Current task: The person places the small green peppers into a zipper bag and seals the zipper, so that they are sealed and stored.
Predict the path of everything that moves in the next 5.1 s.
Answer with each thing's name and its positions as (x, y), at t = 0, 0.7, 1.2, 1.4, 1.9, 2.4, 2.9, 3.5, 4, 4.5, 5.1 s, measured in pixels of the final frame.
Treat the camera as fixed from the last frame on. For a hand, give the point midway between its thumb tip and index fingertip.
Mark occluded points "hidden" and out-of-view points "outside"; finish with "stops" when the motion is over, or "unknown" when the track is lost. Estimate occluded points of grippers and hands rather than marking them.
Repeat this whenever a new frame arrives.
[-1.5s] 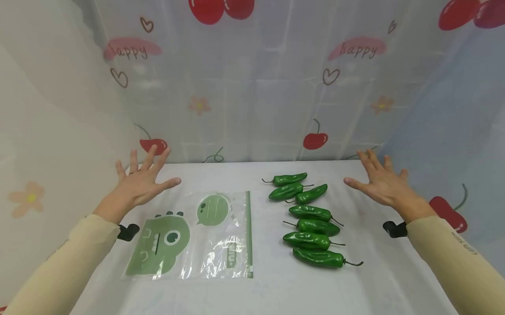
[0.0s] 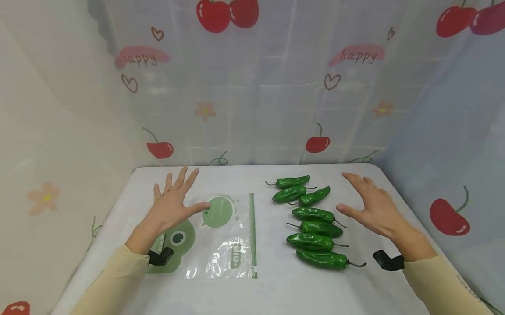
left hand: (204, 187) (212, 192) (221, 198) (224, 202) (235, 209) (246, 213) (252, 215) (251, 216) (250, 216) (252, 218) (254, 220)
right hand: (343, 191) (334, 199) (331, 211) (331, 216) (329, 223) (314, 225) (293, 223) (278, 215) (266, 214) (261, 217) (258, 217)

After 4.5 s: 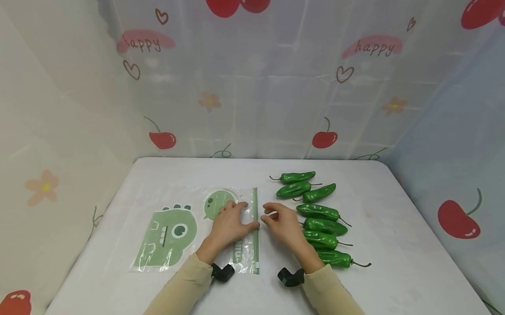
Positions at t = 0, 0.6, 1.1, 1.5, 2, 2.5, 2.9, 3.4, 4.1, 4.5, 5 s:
left hand: (255, 214) (257, 215) (254, 215) (252, 215) (251, 216) (250, 220) (248, 216) (244, 213) (244, 214) (242, 213) (241, 211)
right hand: (265, 212) (261, 213) (262, 213) (260, 215) (258, 217) stops

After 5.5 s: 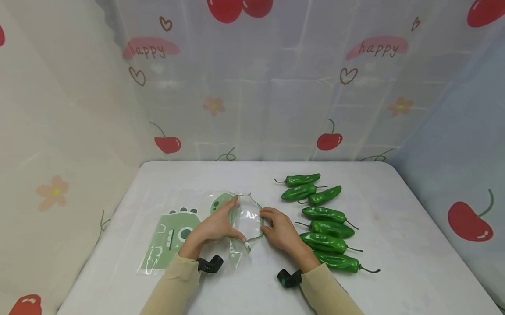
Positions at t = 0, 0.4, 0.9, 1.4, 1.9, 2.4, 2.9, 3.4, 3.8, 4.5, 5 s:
right hand: (262, 221) (262, 221) (262, 221) (262, 222) (263, 218) (270, 212) (286, 211) (308, 218) (327, 229) (352, 253) (352, 261)

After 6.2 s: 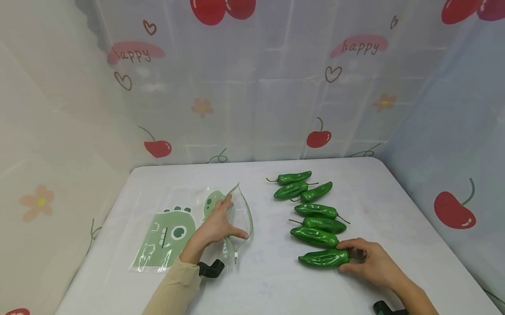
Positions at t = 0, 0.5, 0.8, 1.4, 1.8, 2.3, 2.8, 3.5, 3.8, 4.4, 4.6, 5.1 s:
small green pepper: (325, 258) (326, 251) (320, 242) (310, 230) (297, 219) (280, 209) (265, 207) (256, 209) (254, 208) (249, 209) (245, 210) (241, 212)
right hand: (339, 258) (340, 251) (336, 242) (324, 229) (311, 219) (295, 209) (279, 207) (268, 209) (265, 208) (260, 207) (256, 208) (252, 208)

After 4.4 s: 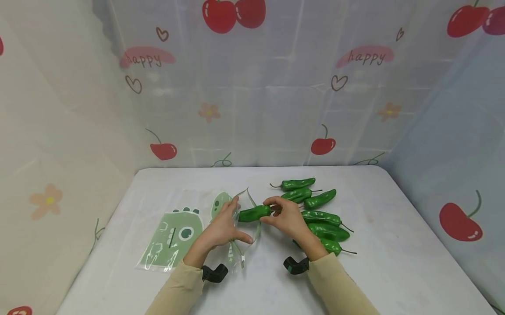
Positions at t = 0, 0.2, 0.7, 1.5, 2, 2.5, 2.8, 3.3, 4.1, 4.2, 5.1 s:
small green pepper: (253, 214) (250, 215) (245, 216) (241, 217) (240, 217) (236, 218) (235, 218) stops
right hand: (264, 212) (261, 213) (256, 213) (260, 212) (262, 207) (255, 211) (253, 210) (250, 211) (262, 214) (264, 215) (296, 225)

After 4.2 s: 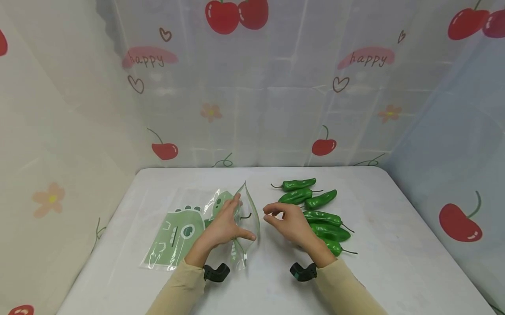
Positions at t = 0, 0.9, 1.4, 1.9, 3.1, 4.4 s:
small green pepper: (327, 247) (327, 247) (327, 247) (327, 247) (321, 247) (319, 240)
right hand: (265, 215) (297, 225) (311, 230) (324, 235) (329, 251) (332, 243)

